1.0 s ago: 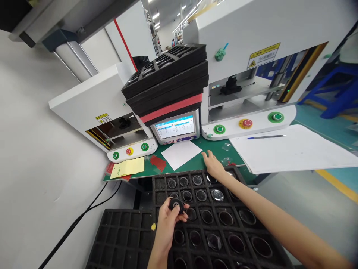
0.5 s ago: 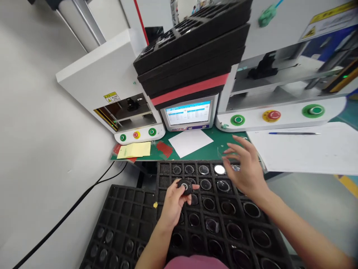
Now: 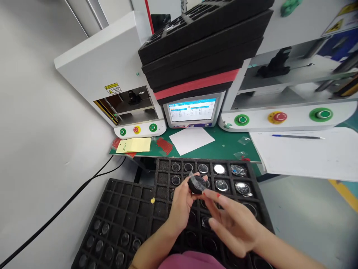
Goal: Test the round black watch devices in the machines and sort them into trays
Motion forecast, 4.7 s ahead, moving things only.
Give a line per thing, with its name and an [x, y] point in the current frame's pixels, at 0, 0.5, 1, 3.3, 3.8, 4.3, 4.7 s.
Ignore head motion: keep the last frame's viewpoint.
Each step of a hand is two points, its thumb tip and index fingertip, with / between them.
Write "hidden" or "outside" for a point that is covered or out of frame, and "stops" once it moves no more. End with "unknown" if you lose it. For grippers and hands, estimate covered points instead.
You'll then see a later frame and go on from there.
round black watch: [196, 185] [196, 183] [194, 182] [158, 230] stops
round black watch: hidden hidden hidden [140, 252] [141, 250] [142, 221] [177, 209]
left hand: [188, 180]/[201, 174] [190, 180]/[201, 173] [193, 179]/[200, 173] [135, 238]/[132, 236] [144, 248]/[139, 247] [146, 220]/[145, 218] [168, 212]/[183, 204]
right hand: [211, 214]/[221, 197] [207, 210]/[194, 214] [204, 208]/[191, 210] unknown

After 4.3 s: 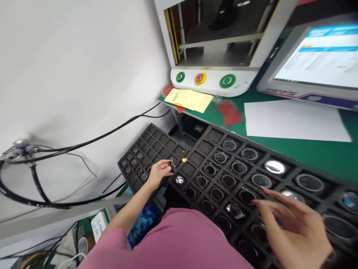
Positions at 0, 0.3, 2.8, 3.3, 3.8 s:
round black watch: [171, 165] [227, 184] [268, 195] [264, 190] [267, 194]
clear plastic film: hidden [227, 183] [275, 202] stops
left hand: [174, 167]/[172, 164] [214, 180]/[230, 181] [266, 206]/[283, 188] [267, 204]/[278, 183] [264, 204]/[281, 186]

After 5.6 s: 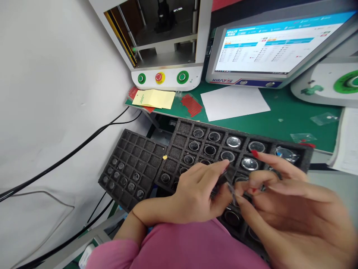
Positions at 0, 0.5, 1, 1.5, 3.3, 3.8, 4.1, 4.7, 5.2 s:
round black watch: [220, 180] [221, 181] [219, 179] [212, 169] [205, 162] stops
round black watch: [136, 176] [136, 176] [136, 176] [136, 176] [136, 179] [137, 179] [139, 170] [215, 184] [197, 169]
clear plastic film: [231, 189] [228, 194] [232, 191] [224, 176] hidden hidden [253, 124] stops
clear plastic film: hidden hidden hidden hidden hidden hidden hidden [223, 188] [287, 118]
left hand: [227, 186]/[239, 163] [224, 191]/[225, 192] [230, 195]/[214, 190] [227, 182]/[215, 177] [138, 173]/[137, 172] [139, 177]/[136, 176] [143, 168]/[141, 167] [209, 176]/[217, 174] [195, 167]/[204, 162]
right hand: [241, 194]/[267, 188] [241, 193]/[261, 180] [245, 184]/[262, 175] [243, 174]/[281, 162] unknown

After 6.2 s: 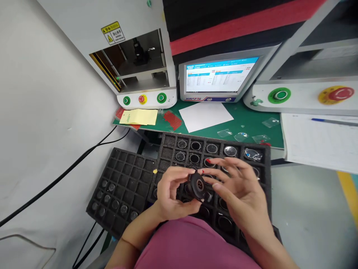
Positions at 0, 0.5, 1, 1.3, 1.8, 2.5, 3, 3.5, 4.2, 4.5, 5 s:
round black watch: [197, 186] [208, 191] [207, 205] [203, 205] [216, 219] [215, 217] [210, 198] [207, 196] [204, 195] [208, 182] [204, 188]
left hand: [203, 203]/[188, 176] [193, 196]/[188, 180] [195, 223]/[206, 186] [204, 240]/[204, 176] [216, 266]/[217, 190] [216, 264]/[219, 193] [221, 230]/[216, 184] [222, 227]/[218, 184] [214, 227]/[211, 185] [194, 179]/[212, 173] [200, 179]/[202, 184]
right hand: [215, 181]/[227, 163] [211, 186]/[225, 168] [213, 195]/[214, 173] [224, 184]/[241, 174] [223, 188]/[249, 175] [222, 190]/[249, 173] [221, 209]/[233, 181] [217, 207]/[226, 174] [210, 201]/[213, 167] [232, 185]/[231, 159] [224, 184]/[230, 170]

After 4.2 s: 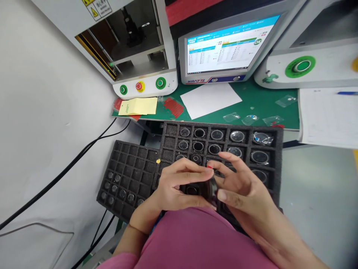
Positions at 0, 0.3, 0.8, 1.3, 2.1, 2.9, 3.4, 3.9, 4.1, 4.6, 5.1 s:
round black watch: hidden hidden hidden hidden hidden hidden [198, 183] [199, 173] [199, 177] stops
left hand: [219, 217]/[216, 175] [196, 170]/[217, 161] [203, 169]/[205, 174] [222, 184]/[224, 184] [202, 174]/[216, 183] [235, 195]/[238, 198] [203, 182]/[205, 186] [200, 173]/[197, 167] [199, 163]/[197, 154] [218, 182]/[217, 160] [223, 217]/[217, 172]
right hand: [215, 192]/[217, 154] [240, 174]/[238, 144] [231, 173]/[238, 158] [219, 170]/[224, 159] [229, 171]/[219, 159] [234, 180]/[243, 168] [278, 173]/[307, 176] [255, 167]/[267, 166] [254, 166]/[263, 165] [223, 174]/[244, 162] [225, 175]/[231, 160]

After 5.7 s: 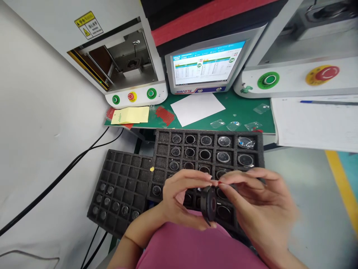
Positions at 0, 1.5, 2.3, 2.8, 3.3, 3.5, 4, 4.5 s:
round black watch: [210, 205] [215, 196] [208, 181] [203, 191] [204, 203] [209, 207] [208, 212] [208, 210]
left hand: [225, 241]/[214, 185] [222, 222]/[220, 179] [199, 188]/[215, 171] [202, 174]/[201, 185] [203, 188]/[205, 196] [205, 190]/[208, 197] [202, 195]/[213, 207] [199, 186]/[215, 212]
right hand: [222, 183]/[248, 177] [222, 204]/[231, 182] [223, 186]/[218, 167] [204, 199]/[209, 183] [206, 219]/[209, 187] [211, 224]/[234, 192] [208, 230]/[227, 195] [208, 222]/[231, 196]

